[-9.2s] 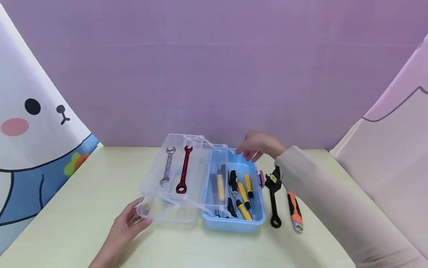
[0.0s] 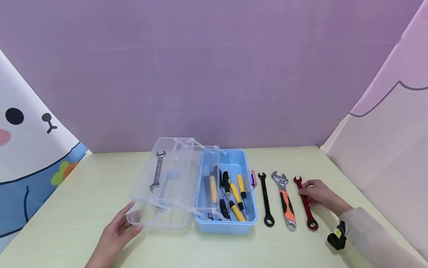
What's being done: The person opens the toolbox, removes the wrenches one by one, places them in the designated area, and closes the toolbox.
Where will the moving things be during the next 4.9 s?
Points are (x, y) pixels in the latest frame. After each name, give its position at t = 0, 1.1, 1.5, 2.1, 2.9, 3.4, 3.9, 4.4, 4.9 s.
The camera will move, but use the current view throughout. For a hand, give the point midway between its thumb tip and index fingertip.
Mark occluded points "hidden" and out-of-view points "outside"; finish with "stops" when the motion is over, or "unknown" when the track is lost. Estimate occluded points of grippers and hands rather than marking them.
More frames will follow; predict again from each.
right hand: (300, 192) (304, 196) (305, 196) (305, 196) (298, 183) (283, 168) (267, 158) (245, 153) (223, 149)

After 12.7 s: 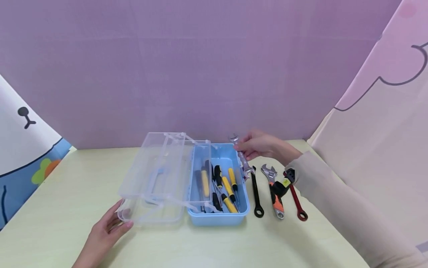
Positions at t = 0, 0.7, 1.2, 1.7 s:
silver open-end wrench: (241, 157) (260, 173) (280, 175) (294, 179)
right hand: (233, 152) (252, 167) (271, 170) (285, 173)

